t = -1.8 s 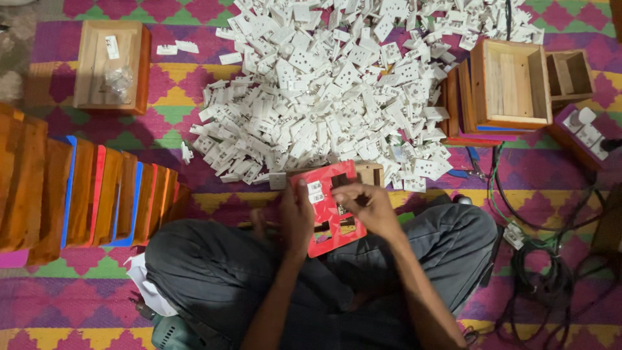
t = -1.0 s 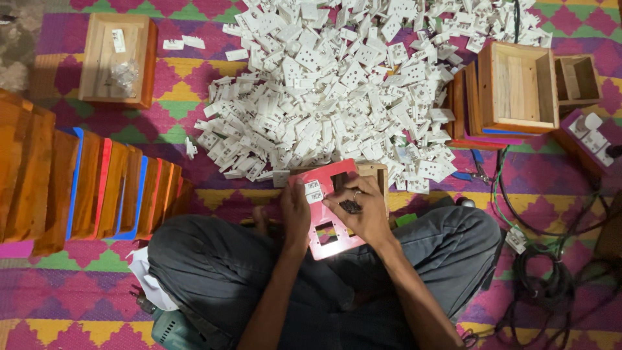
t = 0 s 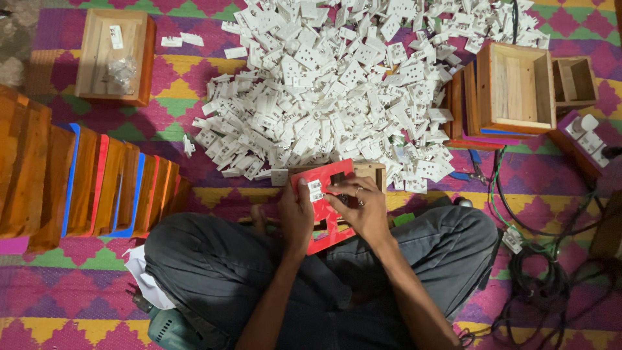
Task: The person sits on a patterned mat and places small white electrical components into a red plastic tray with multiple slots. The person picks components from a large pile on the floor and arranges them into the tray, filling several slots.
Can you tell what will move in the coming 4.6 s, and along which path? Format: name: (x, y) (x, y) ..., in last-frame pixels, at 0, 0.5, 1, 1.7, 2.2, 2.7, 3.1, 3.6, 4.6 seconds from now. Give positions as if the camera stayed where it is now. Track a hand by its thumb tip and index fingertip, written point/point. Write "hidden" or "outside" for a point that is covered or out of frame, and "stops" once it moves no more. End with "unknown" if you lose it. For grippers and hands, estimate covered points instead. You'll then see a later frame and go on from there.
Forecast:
red plastic plate with slots: (327, 206) (325, 206) (327, 207) (330, 209) (329, 209) (328, 209) (323, 199) (322, 198) (340, 214)
left hand: (303, 181)/(301, 178) (303, 180)/(299, 174) (300, 180)/(300, 171) (300, 179)/(305, 172) (297, 179)/(304, 178) (298, 177)/(306, 181) (280, 189)/(286, 171) (282, 175)/(288, 174) (314, 178)/(314, 196)
right hand: (329, 198)/(332, 187) (331, 197)/(332, 192) (328, 199)/(327, 190) (327, 200)/(327, 191) (322, 209)/(330, 201) (324, 206)/(328, 191) (352, 182)/(355, 178) (328, 207)/(326, 200) (375, 184)/(354, 184)

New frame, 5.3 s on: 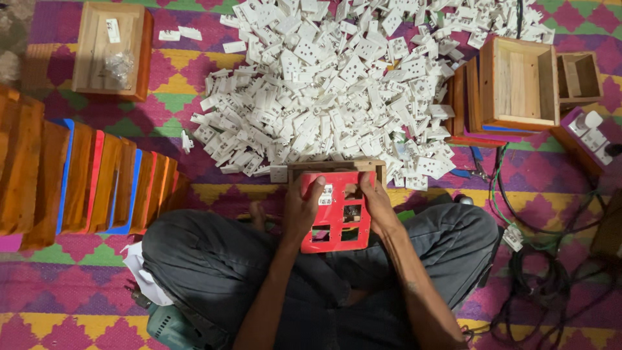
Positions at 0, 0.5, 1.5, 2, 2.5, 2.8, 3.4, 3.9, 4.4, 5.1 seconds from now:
red plastic plate with slots: (336, 211) (337, 207) (335, 208) (337, 208) (334, 212) (335, 209) (351, 177) (334, 151) (335, 153) (328, 152)
left hand: (320, 180)/(322, 177) (322, 179)/(324, 182) (326, 176)/(322, 185) (325, 178)/(324, 186) (324, 178)/(323, 183) (326, 177)/(325, 178) (332, 189)/(330, 169) (332, 193)/(318, 165) (335, 191)/(318, 167) (330, 185)/(311, 158)
right hand: (367, 173)/(346, 178) (345, 178)/(346, 182) (339, 181)/(346, 178) (337, 188)/(342, 180) (336, 193)/(336, 183) (336, 190)/(337, 183) (354, 205)/(343, 199) (342, 191)/(354, 170) (339, 190)/(358, 174) (348, 183)/(359, 158)

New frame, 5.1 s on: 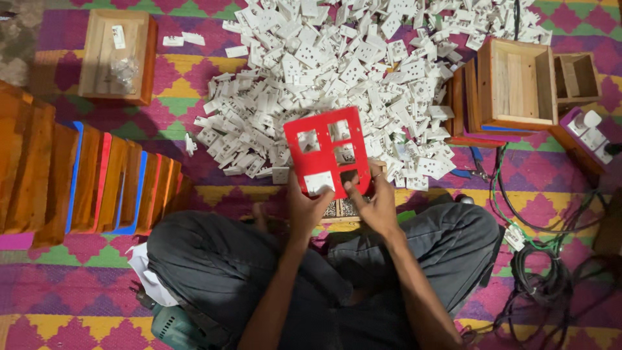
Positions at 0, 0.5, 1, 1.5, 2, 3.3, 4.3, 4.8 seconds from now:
red plastic plate with slots: (328, 155) (342, 193) (327, 207) (335, 220) (335, 221) (330, 167) (306, 185) (327, 194)
small white switch: hidden hidden hidden hidden hidden hidden (371, 119) (346, 179)
left hand: (330, 187)/(311, 161) (348, 214)/(339, 195) (287, 176)/(303, 174) (316, 184)/(317, 178) (316, 184)/(316, 204) (299, 203)/(300, 170) (265, 180)/(310, 166) (281, 178)/(318, 169)
right hand: (347, 185)/(358, 161) (396, 179)/(373, 167) (356, 199)/(355, 190) (345, 191)/(340, 189) (338, 193)/(348, 204) (368, 175)/(359, 174) (360, 120)/(363, 118) (365, 175)/(359, 167)

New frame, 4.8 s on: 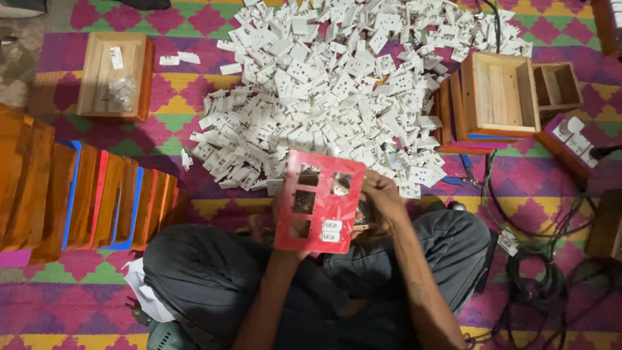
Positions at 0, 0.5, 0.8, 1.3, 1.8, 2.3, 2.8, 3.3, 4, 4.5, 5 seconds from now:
red plastic plate with slots: (320, 202) (302, 197) (298, 197) (312, 200) (314, 202) (315, 200) (305, 199) (314, 199) (318, 201) (325, 203) (305, 197)
small white switch: (341, 187) (321, 180) (313, 178) (331, 184) (335, 187) (334, 186) (320, 182) (329, 183) (333, 184) (337, 187) (318, 179)
left hand: (274, 188)/(310, 178) (269, 196)/(297, 185) (270, 197)/(296, 187) (278, 199)/(301, 189) (282, 204)/(301, 193) (274, 196)/(302, 186) (277, 198)/(301, 188) (286, 199)/(310, 190) (298, 198)/(319, 189) (304, 199)/(324, 190) (285, 203)/(300, 188)
right hand: (359, 182)/(353, 174) (354, 197)/(347, 188) (340, 216)/(335, 199) (348, 188)/(341, 181) (358, 181)/(347, 190) (353, 180)/(341, 181) (347, 206)/(344, 194) (348, 189)/(346, 183) (345, 187)/(344, 186) (360, 179)/(348, 200) (362, 167)/(364, 185)

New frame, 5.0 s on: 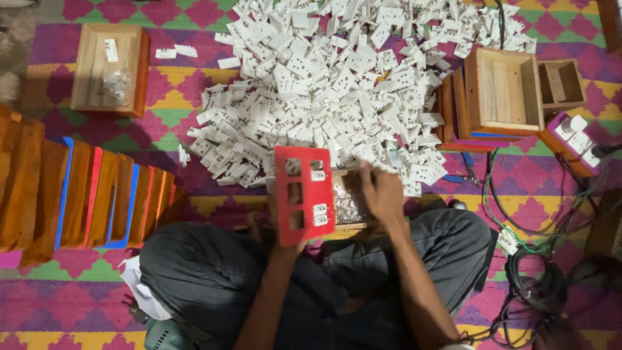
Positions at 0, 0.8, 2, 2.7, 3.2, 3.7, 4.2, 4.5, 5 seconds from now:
red plastic plate with slots: (304, 193) (313, 197) stops
small white switch: (318, 175) (333, 184) (335, 190) (334, 188) (337, 189) (331, 184) stops
small white switch: hidden (360, 172) (337, 178) (337, 177) (341, 178) (333, 175) stops
left hand: (284, 199)/(300, 184) (288, 199)/(300, 195) (306, 201)/(306, 193) (299, 200)/(299, 190) (301, 198)/(301, 186) (299, 197)/(298, 183) (303, 198)/(302, 181) (311, 204)/(306, 182) (287, 196)/(305, 182)
right hand: (362, 163)/(364, 181) (368, 172)/(356, 159) (349, 184)/(349, 168) (351, 191)/(350, 181) (360, 182)/(356, 180) (355, 205)/(352, 200) (365, 182)/(364, 176) (351, 182)/(346, 179) (347, 185)/(347, 182)

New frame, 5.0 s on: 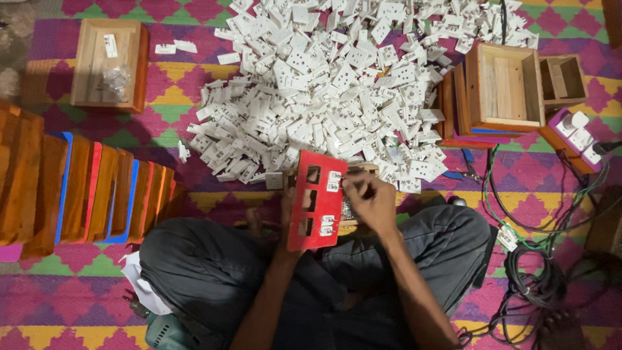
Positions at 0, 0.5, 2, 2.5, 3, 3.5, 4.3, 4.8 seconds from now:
red plastic plate with slots: (317, 200) (325, 209) (319, 165) (325, 167) (314, 165) (313, 165) (322, 166) (313, 163)
small white switch: (332, 187) (339, 194) (309, 190) (314, 192) (306, 189) (304, 190) (313, 192) (306, 185)
small white switch: (334, 177) (342, 184) (311, 201) (317, 203) (309, 198) (307, 199) (315, 202) (310, 195)
left hand: (289, 196)/(306, 182) (316, 199)/(330, 187) (329, 209)/(315, 179) (337, 211)/(313, 168) (323, 205)/(315, 179) (322, 200)/(313, 181) (333, 207)/(312, 172) (324, 195)/(315, 179)
right hand: (349, 186)/(349, 182) (357, 193)/(352, 184) (335, 208)/(334, 192) (342, 206)/(335, 196) (335, 204)/(328, 191) (317, 220)/(322, 218) (340, 192)/(330, 190) (348, 191)/(352, 196)

